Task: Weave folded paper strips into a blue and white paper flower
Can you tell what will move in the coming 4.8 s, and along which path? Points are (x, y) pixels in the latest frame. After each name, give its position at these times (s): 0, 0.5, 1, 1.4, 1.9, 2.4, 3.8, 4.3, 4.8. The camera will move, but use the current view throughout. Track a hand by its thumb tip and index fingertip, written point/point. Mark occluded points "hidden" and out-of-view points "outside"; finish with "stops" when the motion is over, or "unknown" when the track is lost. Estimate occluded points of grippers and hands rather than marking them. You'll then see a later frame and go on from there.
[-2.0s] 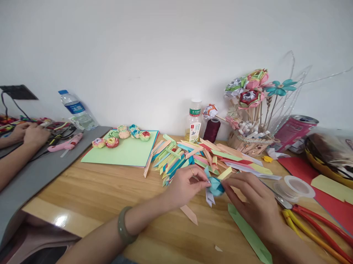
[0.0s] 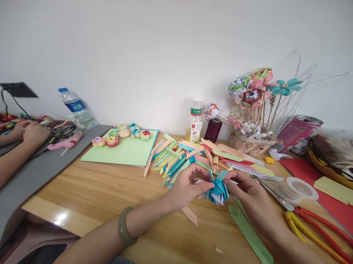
blue and white paper flower: (217, 191) (210, 194) (208, 193) (209, 193) (208, 196) (211, 207) (210, 204) (212, 201) (212, 189)
left hand: (215, 186)/(207, 177) (216, 193)/(214, 185) (212, 189)/(206, 184) (212, 189)/(208, 189) (214, 192)/(211, 191) (219, 197)/(211, 190) (208, 193)/(209, 191) (211, 187)/(209, 185) (223, 209)/(221, 180)
right hand: (223, 179)/(222, 183) (222, 196)/(215, 182) (217, 193)/(210, 184) (216, 193)/(211, 183) (216, 196)/(215, 195) (214, 195)/(217, 196) (212, 193)/(211, 196) (220, 193)/(216, 194) (226, 185)/(222, 184)

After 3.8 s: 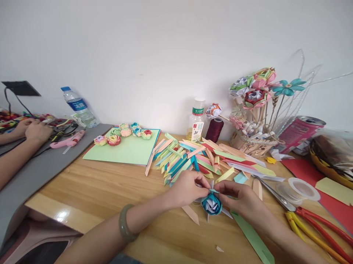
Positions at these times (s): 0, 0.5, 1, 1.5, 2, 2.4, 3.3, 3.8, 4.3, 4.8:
blue and white paper flower: (212, 203) (214, 200) (213, 188) (211, 187) (207, 178) (219, 194) (216, 203) (215, 201) (215, 198) (216, 198)
left hand: (210, 193)/(211, 191) (212, 187)/(211, 184) (224, 208)/(223, 180) (224, 204)/(220, 179) (222, 194)/(213, 173) (220, 198)/(217, 179) (218, 190)/(216, 187) (216, 189)/(212, 189) (215, 190)/(218, 199) (214, 190)/(217, 198)
right hand: (213, 192)/(213, 196) (222, 193)/(217, 194) (228, 185)/(223, 184) (217, 189)/(223, 199) (222, 184)/(227, 196) (223, 179)/(222, 184) (218, 188)/(216, 187) (221, 191)/(219, 187) (225, 195)/(223, 193) (224, 196)/(223, 192)

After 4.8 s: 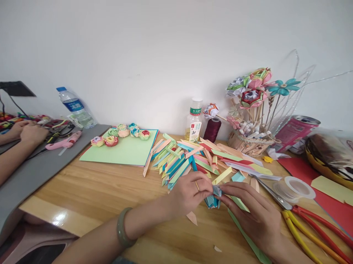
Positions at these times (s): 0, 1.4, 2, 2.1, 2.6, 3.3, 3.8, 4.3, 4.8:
blue and white paper flower: (213, 198) (208, 207) (209, 203) (208, 204) (207, 205) (207, 206) (209, 207) (209, 202) (209, 203)
left hand: (211, 190)/(214, 197) (216, 197)/(209, 189) (216, 194)/(209, 186) (217, 194)/(209, 186) (216, 196)/(208, 189) (208, 194)/(209, 193) (208, 193)/(212, 192) (207, 191)/(210, 188) (203, 192)/(208, 192)
right hand: (222, 195)/(220, 192) (211, 194)/(212, 196) (211, 199)/(211, 198) (211, 198)/(210, 199) (211, 197)/(212, 204) (212, 197)/(217, 207) (213, 197)/(213, 204) (216, 193)/(212, 195) (218, 193)/(213, 194)

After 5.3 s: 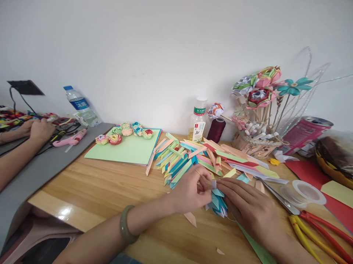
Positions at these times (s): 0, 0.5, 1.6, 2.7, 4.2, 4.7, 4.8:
blue and white paper flower: (218, 202) (215, 190) (212, 187) (207, 178) (213, 191) (211, 190) (211, 189)
left hand: (210, 192)/(212, 183) (222, 205)/(225, 181) (211, 197)/(213, 180) (211, 181)/(209, 174) (220, 200)/(212, 181) (220, 194)/(216, 186) (218, 192)/(215, 187)
right hand: (225, 195)/(215, 187) (232, 190)/(228, 187) (219, 186)/(219, 194) (217, 188)/(220, 200) (212, 195)/(219, 198) (212, 196)/(213, 202) (211, 196)/(212, 202)

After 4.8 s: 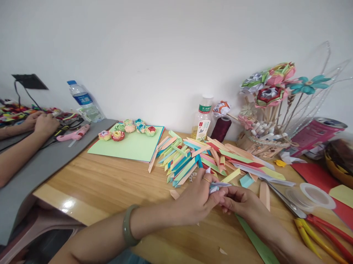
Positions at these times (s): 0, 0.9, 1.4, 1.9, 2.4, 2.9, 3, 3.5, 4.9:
blue and white paper flower: (216, 188) (219, 196) (217, 208) (226, 205) (217, 205) (217, 203) (217, 203) (215, 201) (220, 209)
left hand: (223, 192)/(220, 187) (226, 187)/(225, 185) (230, 200)/(235, 192) (226, 197)/(227, 193) (222, 192)/(224, 189) (219, 188)/(220, 187) (220, 189)/(219, 186) (221, 190)/(217, 186) (224, 194)/(217, 191)
right hand: (216, 196)/(216, 202) (229, 183)/(227, 177) (219, 196)/(213, 186) (223, 184)/(221, 179) (222, 190)/(215, 183) (219, 187)/(214, 184) (220, 188)/(215, 184) (218, 189)/(215, 185) (220, 189)/(223, 197)

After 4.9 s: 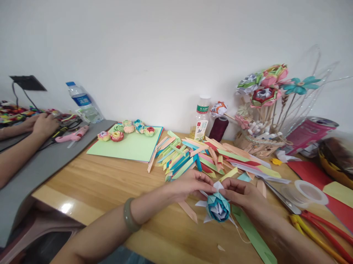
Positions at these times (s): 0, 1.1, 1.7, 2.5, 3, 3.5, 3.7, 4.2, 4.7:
blue and white paper flower: (218, 206) (218, 203) (211, 179) (210, 183) (214, 186) (218, 197) (212, 198) (212, 205) (215, 207)
left hand: (221, 191)/(215, 189) (221, 196)/(225, 186) (213, 187)/(223, 165) (220, 194)/(217, 176) (223, 197)/(219, 178) (215, 172)/(222, 180) (222, 185)/(224, 182) (222, 192)/(214, 188) (219, 195)/(215, 188)
right hand: (218, 187)/(220, 195) (227, 196)/(221, 196) (223, 185)/(221, 193) (215, 188)/(216, 198) (231, 180)/(229, 183) (226, 181)/(225, 186) (224, 183)/(222, 190) (219, 189)/(221, 195) (216, 192)/(221, 196)

